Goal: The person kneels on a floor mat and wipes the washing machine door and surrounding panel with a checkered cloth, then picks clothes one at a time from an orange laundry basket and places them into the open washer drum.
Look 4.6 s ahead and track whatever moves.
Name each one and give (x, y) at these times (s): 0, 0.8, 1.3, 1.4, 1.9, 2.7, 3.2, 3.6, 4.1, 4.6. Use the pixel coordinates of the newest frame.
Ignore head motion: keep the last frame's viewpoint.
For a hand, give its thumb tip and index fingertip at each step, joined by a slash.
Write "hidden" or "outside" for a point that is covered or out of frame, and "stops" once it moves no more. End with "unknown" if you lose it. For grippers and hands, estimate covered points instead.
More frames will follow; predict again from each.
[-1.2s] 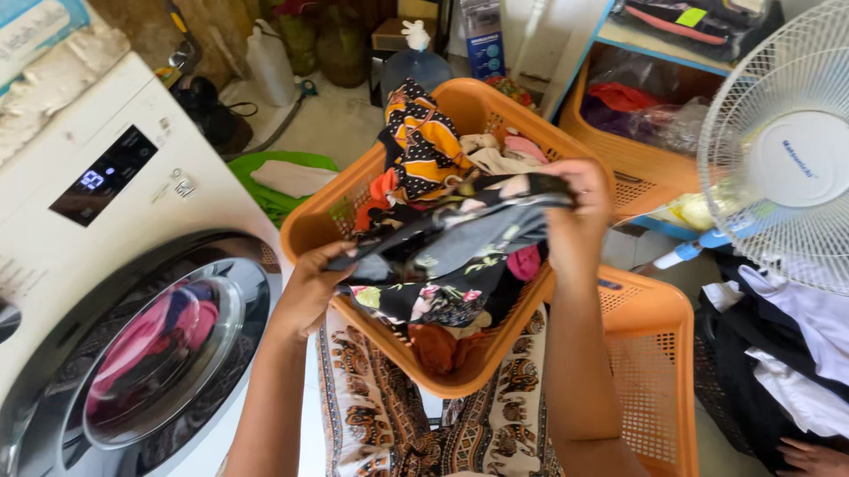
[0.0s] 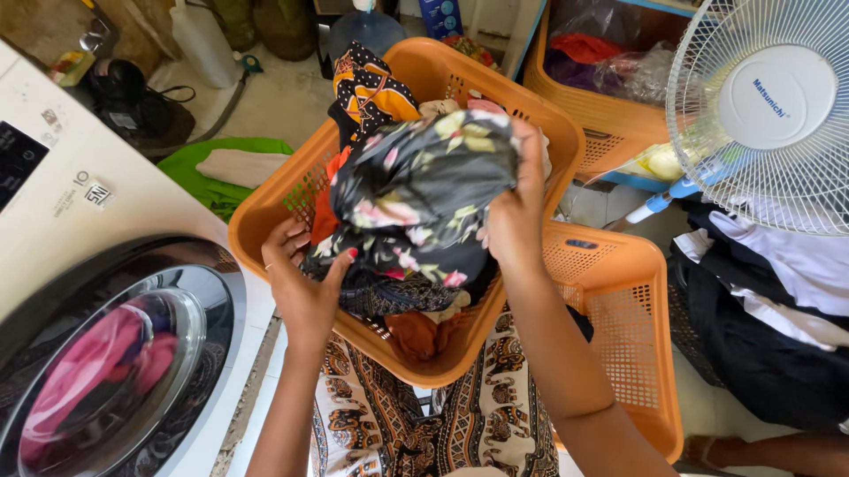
black floral garment: (422, 196) (384, 254) (429, 239) (428, 242) (378, 252) (402, 269) (359, 257) (328, 255) (373, 263) (319, 237)
left hand: (350, 254)/(304, 227) (351, 270)/(330, 230) (335, 268)/(338, 234) (348, 279)/(344, 238) (353, 246)/(336, 195) (359, 256)/(353, 229) (329, 254)/(329, 220) (312, 240)/(320, 218) (297, 260)/(299, 239) (274, 256)/(277, 201)
right hand: (470, 178)/(488, 126) (437, 262)/(426, 209) (518, 183)/(503, 170) (512, 174)/(501, 166) (404, 266)/(400, 250) (446, 207)/(443, 196) (383, 270)/(380, 247) (356, 277)/(355, 250) (441, 207)/(450, 199) (385, 241)/(382, 226)

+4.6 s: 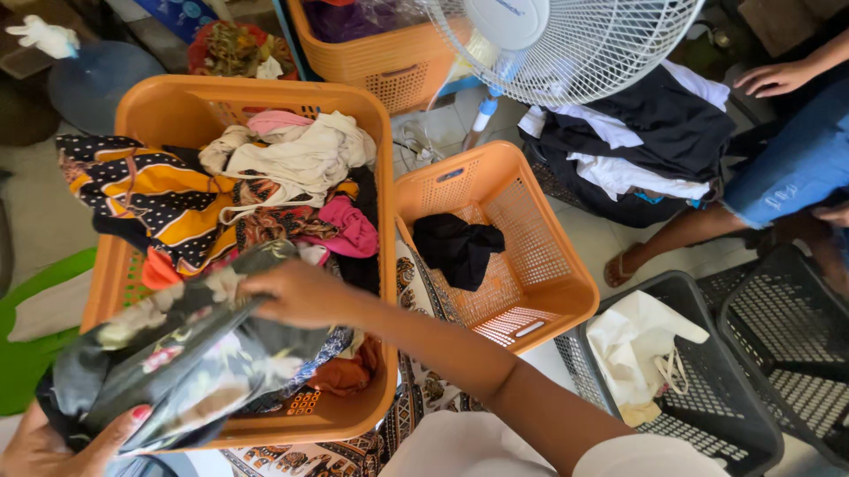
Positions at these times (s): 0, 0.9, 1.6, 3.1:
black floral garment: (179, 355) (231, 293) (207, 355) (135, 274)
left hand: (141, 407)/(103, 350) outside (127, 336)/(125, 282) outside
right hand: (253, 312)/(241, 299) (358, 126)/(343, 109) (248, 255)/(220, 260) (197, 179)/(209, 166)

